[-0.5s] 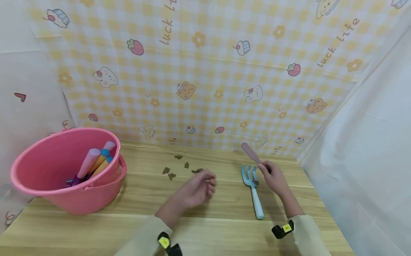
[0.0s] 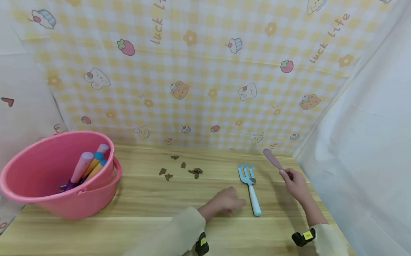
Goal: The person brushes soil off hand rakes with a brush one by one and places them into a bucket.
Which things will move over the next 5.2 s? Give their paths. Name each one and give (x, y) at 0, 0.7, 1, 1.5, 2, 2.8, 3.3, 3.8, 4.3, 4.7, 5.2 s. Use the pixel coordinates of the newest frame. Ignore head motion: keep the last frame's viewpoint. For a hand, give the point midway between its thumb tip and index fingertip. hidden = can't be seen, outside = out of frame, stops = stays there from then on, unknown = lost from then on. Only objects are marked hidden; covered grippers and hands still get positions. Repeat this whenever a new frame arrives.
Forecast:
mauve cleaning brush: (278, 165) (283, 168) (280, 168) (276, 168) (275, 168) (271, 167) (267, 165) (257, 160) (234, 154) (205, 155) (190, 161)
light blue hand rake: (250, 186) (251, 187) (251, 187) (249, 187) (247, 186) (242, 183) (234, 177) (208, 172) (180, 172) (175, 173) (174, 174)
left hand: (238, 207) (252, 198) (251, 198) (247, 198) (249, 199) (245, 192) (236, 186) (211, 180) (184, 179) (178, 182) (175, 184)
right hand: (279, 174) (285, 177) (282, 176) (278, 176) (278, 177) (273, 176) (269, 175) (258, 169) (234, 159) (207, 158) (192, 163)

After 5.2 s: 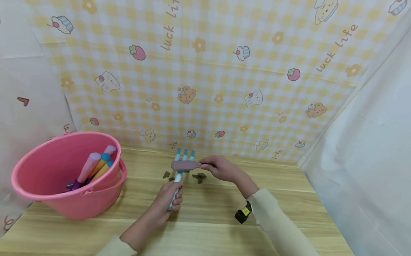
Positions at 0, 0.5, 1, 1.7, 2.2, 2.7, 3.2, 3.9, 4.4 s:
mauve cleaning brush: (195, 165) (192, 165) (190, 163) (193, 166) (191, 162) (196, 159) (191, 164) (194, 157) (206, 154)
right hand: (196, 166) (192, 168) (192, 169) (195, 172) (195, 169) (197, 166) (192, 169) (194, 164) (206, 162)

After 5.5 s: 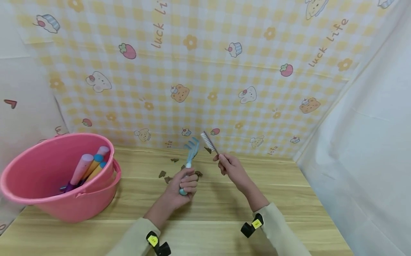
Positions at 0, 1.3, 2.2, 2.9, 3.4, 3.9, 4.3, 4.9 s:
mauve cleaning brush: (214, 149) (214, 146) (206, 156) (202, 152) (210, 143) (217, 143) (223, 146) (226, 150)
light blue hand rake: (189, 165) (201, 162) (197, 167) (196, 167) (194, 167) (194, 167) (193, 166) (190, 161)
left hand: (188, 172) (198, 169) (193, 175) (191, 178) (191, 179) (190, 179) (190, 177) (185, 172)
right hand: (214, 159) (215, 153) (209, 160) (204, 155) (211, 148) (217, 148) (224, 152) (227, 157)

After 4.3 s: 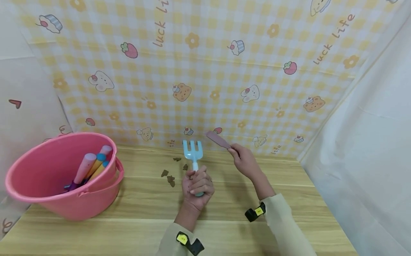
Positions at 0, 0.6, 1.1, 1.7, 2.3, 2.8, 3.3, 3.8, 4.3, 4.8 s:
mauve cleaning brush: (225, 145) (229, 149) (230, 150) (232, 152) (234, 155) (234, 156) (235, 157) (236, 158) stops
light blue hand rake: (195, 166) (191, 160) (180, 155) (168, 150) (154, 146) (139, 145) (114, 144) (87, 145) (70, 147) (61, 150)
left hand: (191, 176) (187, 171) (176, 165) (164, 161) (149, 157) (132, 156) (107, 155) (79, 157) (61, 157) (50, 158)
right hand: (226, 152) (230, 157) (231, 157) (233, 159) (235, 163) (235, 163) (236, 163) stops

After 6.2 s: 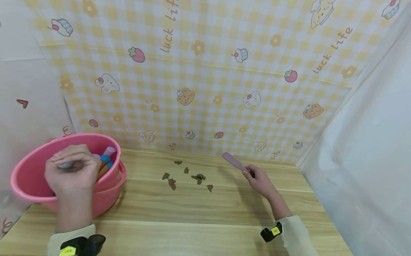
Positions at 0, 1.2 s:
light blue hand rake: (64, 166) (50, 173)

